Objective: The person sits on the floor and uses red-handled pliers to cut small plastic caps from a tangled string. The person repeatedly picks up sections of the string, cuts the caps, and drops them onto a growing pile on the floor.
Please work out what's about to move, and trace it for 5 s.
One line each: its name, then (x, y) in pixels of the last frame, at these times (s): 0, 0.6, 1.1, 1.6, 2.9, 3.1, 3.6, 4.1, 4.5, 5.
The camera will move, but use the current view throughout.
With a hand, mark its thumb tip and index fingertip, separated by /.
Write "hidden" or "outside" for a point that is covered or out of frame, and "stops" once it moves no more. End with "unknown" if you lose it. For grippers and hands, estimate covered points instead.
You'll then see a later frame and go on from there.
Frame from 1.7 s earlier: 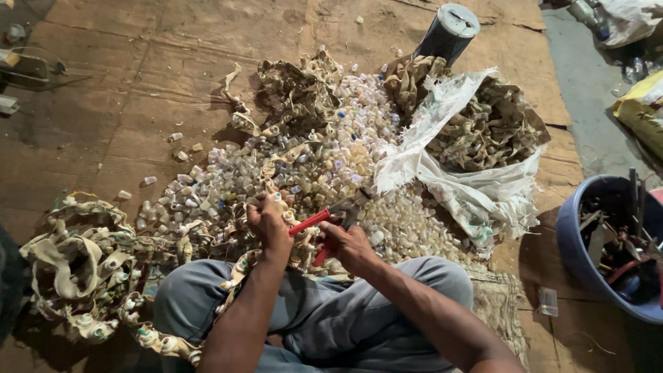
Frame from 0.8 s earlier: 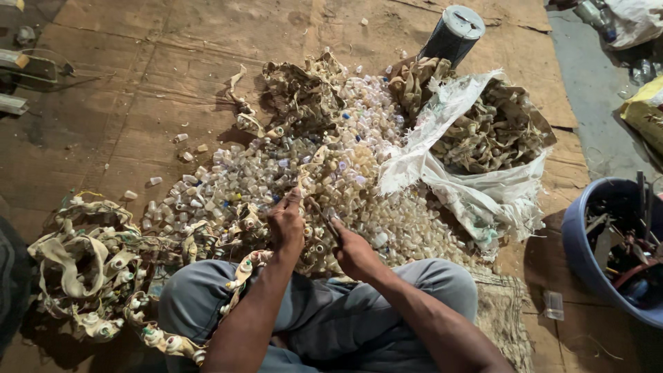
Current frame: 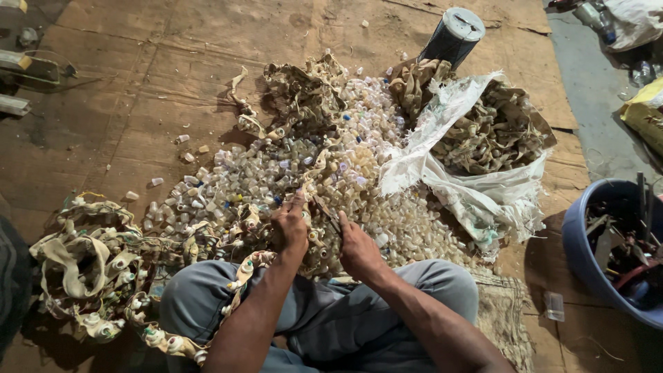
red-handled pliers: (331, 220) (333, 221) (337, 232) (333, 234) (337, 217) (337, 216) (337, 214) (334, 221) (326, 229) (329, 231)
left hand: (299, 193)/(301, 199) (305, 193)/(309, 200) (306, 193)/(306, 188) (303, 191)/(306, 190) (312, 197)/(309, 197) (313, 197)/(312, 197) (310, 196)/(310, 194) (306, 195)/(306, 197) (302, 192)/(301, 192) (298, 193)/(300, 191)
right hand: (345, 241)/(344, 210) (350, 241)/(346, 210) (335, 249)/(328, 240) (336, 254)/(325, 243) (353, 241)/(350, 211) (355, 236)/(352, 209) (352, 226)/(345, 205) (336, 233)/(337, 237) (332, 247)/(332, 253) (326, 251)/(330, 254)

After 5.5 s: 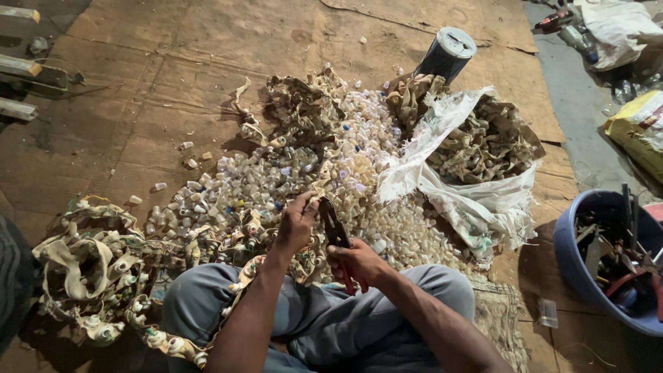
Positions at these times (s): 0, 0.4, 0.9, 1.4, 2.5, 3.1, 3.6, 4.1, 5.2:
red-handled pliers: (337, 237) (340, 230) (336, 233) (335, 223) (334, 243) (330, 241) (330, 243) (329, 239) (327, 260)
left hand: (315, 201)/(316, 193) (315, 199)/(316, 206) (322, 205)/(319, 204) (313, 205)/(313, 198) (306, 205)/(311, 200) (306, 207)/(311, 201) (307, 209)/(314, 204) (311, 210)/(314, 205) (286, 190)/(288, 194)
right hand: (330, 248)/(334, 256) (338, 244)/(339, 243) (328, 249)/(332, 251) (331, 244)/(332, 245) (324, 253)/(328, 255) (322, 252)/(325, 256) stops

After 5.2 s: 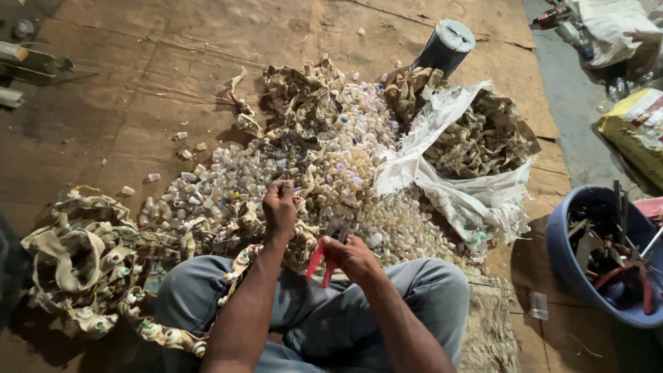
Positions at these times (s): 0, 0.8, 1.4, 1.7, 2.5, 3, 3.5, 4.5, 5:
red-handled pliers: (329, 252) (340, 212) (333, 223) (349, 212) (353, 197) (358, 194) (356, 208) (345, 203) (322, 227)
tangled beige string with plastic caps: (278, 216) (281, 225) (270, 224) (278, 224) (298, 221) (299, 220) (284, 217) (279, 218) (275, 217)
left hand: (290, 182)/(292, 185) (291, 203)/(288, 198) (272, 197)/(268, 196) (297, 204)/(288, 198) (317, 206)/(312, 200) (318, 207)/(298, 194) (306, 200)/(287, 187) (289, 194)/(278, 187) (284, 189)/(273, 183)
right hand: (326, 238)/(326, 249) (325, 221)/(319, 220) (316, 246)/(305, 240) (344, 240)/(337, 219) (335, 209)/(340, 202) (341, 212)/(345, 202) (347, 213)/(347, 219) (330, 238)/(326, 214) (336, 265)/(322, 227)

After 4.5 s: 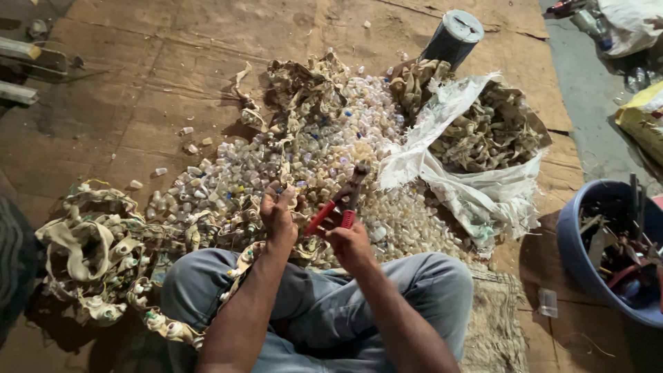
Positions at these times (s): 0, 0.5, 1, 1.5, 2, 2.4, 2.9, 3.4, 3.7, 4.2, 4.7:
red-handled pliers: (345, 199) (323, 223) (324, 223) (320, 225) (331, 214) (360, 188) (358, 183) (368, 169) (355, 175) (351, 171) (362, 180)
tangled beige string with plastic caps: (280, 213) (275, 212) (280, 212) (279, 213) (285, 210) (307, 214) (314, 224) (322, 212) (321, 207) (319, 201) (309, 205)
left hand: (289, 190)/(279, 183) (285, 185)/(274, 178) (293, 189)/(283, 183) (288, 188)/(280, 181) (288, 188)/(289, 180) (301, 201)/(316, 199) (312, 215)/(322, 210) (306, 192)/(309, 194) (325, 198)/(330, 198) (331, 199)/(329, 202) (320, 192)/(320, 194)
right hand: (330, 233)/(326, 209) (336, 261)/(323, 222) (332, 259)/(321, 220) (317, 239)/(321, 251) (328, 234)/(327, 234) (347, 210)/(342, 202) (338, 203)/(344, 200) (350, 197)/(355, 190) (341, 200)/(345, 191) (337, 192)/(344, 185) (353, 190)/(356, 192)

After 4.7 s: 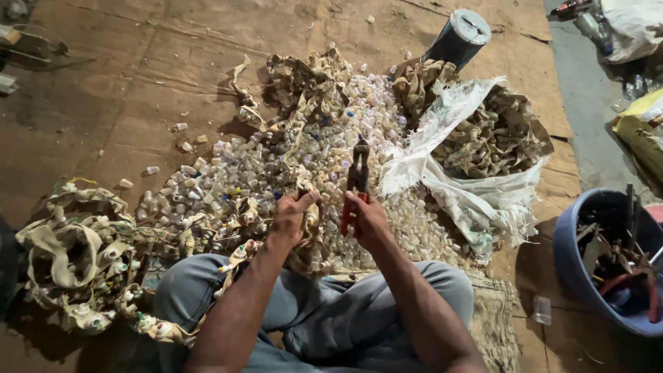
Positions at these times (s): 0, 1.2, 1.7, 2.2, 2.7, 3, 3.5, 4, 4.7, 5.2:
red-handled pliers: (357, 182) (356, 182) (317, 212) (318, 211) (319, 212) (322, 217) (319, 214) (334, 217) (331, 227) (331, 227)
tangled beige string with plastic caps: (302, 207) (284, 208) (279, 206) (279, 205) (279, 206) (282, 209) (279, 207) (277, 207) (286, 206) (289, 208)
left hand: (314, 193)/(314, 195) (288, 182)/(293, 187) (282, 180)/(286, 179) (286, 181)/(289, 179) (288, 181)/(291, 181) (292, 184)/(292, 182) (289, 181)/(287, 180) (283, 178)/(287, 180) (286, 179)/(289, 183) (293, 178)/(296, 185)
right hand: (349, 192)/(351, 194) (346, 221)/(353, 180) (335, 249)/(323, 208) (334, 247)/(323, 205) (334, 248)/(322, 205) (320, 241)/(327, 243) (314, 235)/(320, 244) (326, 228)/(329, 234) outside outside

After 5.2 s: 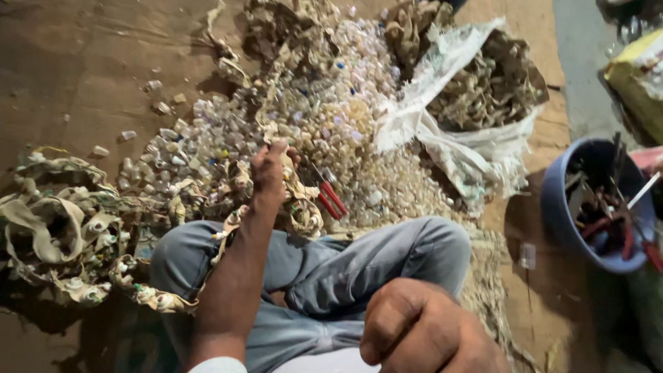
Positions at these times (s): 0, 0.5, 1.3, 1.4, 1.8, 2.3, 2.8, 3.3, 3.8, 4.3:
red-handled pliers: (326, 192) (326, 192) (312, 185) (313, 178) (337, 143) (352, 147) (335, 144) (329, 148) (339, 144) (304, 174)
tangled beige string with plastic caps: (281, 172) (281, 170) (270, 168) (269, 167) (266, 164) (299, 180) (306, 174) (302, 176) (274, 162) (259, 158)
left hand: (283, 141)/(287, 148) (284, 143)/(288, 146) (268, 139)/(282, 143) (267, 138)/(278, 144) (266, 135)/(276, 139) (295, 171)/(296, 175) (307, 183)/(307, 178) (306, 160)/(314, 172) (282, 144)/(277, 144) (267, 135)/(260, 134)
right hand: outside (397, 316)/(372, 321) (316, 203)/(321, 198) (320, 199)/(322, 195) (338, 184)/(340, 168) (335, 165)/(336, 158) (317, 166)/(323, 172) (320, 168)/(314, 170) (325, 169)/(326, 170) (325, 204)/(312, 187)

